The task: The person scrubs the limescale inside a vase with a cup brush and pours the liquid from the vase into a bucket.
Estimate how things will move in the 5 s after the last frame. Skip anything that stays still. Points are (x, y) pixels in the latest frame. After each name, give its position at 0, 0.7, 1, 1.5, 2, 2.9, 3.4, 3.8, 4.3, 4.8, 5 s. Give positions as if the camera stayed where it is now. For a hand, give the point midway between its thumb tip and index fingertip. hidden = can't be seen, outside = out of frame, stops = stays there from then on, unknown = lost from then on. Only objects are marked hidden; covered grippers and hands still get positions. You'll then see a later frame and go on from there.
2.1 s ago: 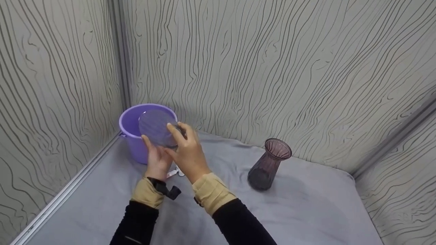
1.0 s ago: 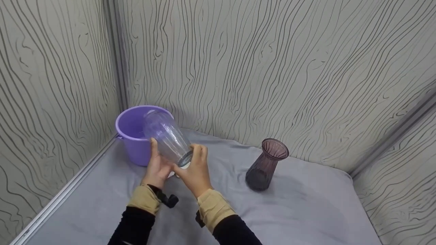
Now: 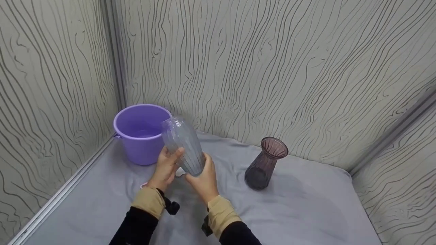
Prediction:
clear blue-gray glass vase: (183, 146) (208, 149) (214, 150) (219, 154) (219, 156) (222, 155) stops
left hand: (186, 150) (210, 157) (215, 158) (217, 164) (219, 166) (220, 162) (219, 165) (216, 169) (217, 172) (222, 180) (223, 182)
right hand: (200, 169) (218, 165) (224, 163) (228, 166) (230, 167) (235, 163) (235, 160) (237, 163) (254, 169) (280, 164) (280, 160)

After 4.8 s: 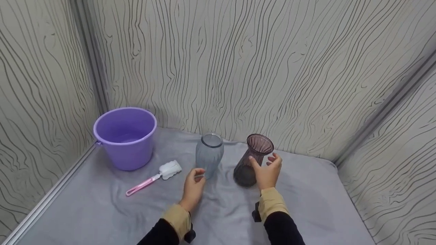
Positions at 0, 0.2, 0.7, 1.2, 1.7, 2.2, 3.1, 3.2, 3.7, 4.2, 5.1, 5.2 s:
dark purple flared glass vase: (252, 161) (252, 161) (252, 162) (254, 166) (249, 178) (241, 190) (226, 201) stops
left hand: (210, 180) (211, 182) (214, 186) (218, 191) (227, 192) (240, 204) (234, 208) (234, 208) (233, 209) (232, 210) (187, 202) (180, 198)
right hand: (267, 160) (267, 156) (264, 156) (264, 161) (258, 169) (247, 179) (232, 191) (232, 191) (230, 192) (225, 196) stops

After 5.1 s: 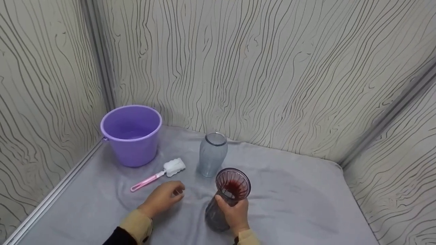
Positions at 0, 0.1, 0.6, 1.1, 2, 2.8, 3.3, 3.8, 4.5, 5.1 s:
pink-handled white sponge cup brush: (159, 174) (159, 174) (159, 174) (160, 174) (160, 169) (167, 164) (170, 171) (184, 167) (209, 168) (222, 180)
left hand: (190, 199) (183, 195) (159, 188) (150, 188) (153, 180) (156, 166) (158, 162) (177, 160) (203, 170) (224, 175)

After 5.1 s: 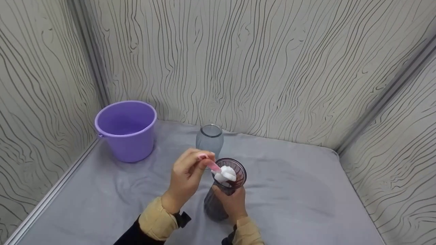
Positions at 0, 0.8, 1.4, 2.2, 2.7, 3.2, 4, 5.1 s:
pink-handled white sponge cup brush: (216, 169) (224, 178) (226, 177) (229, 178) hidden hidden hidden hidden
left hand: (218, 164) (233, 173) (236, 174) (236, 178) (235, 181) (241, 182) stops

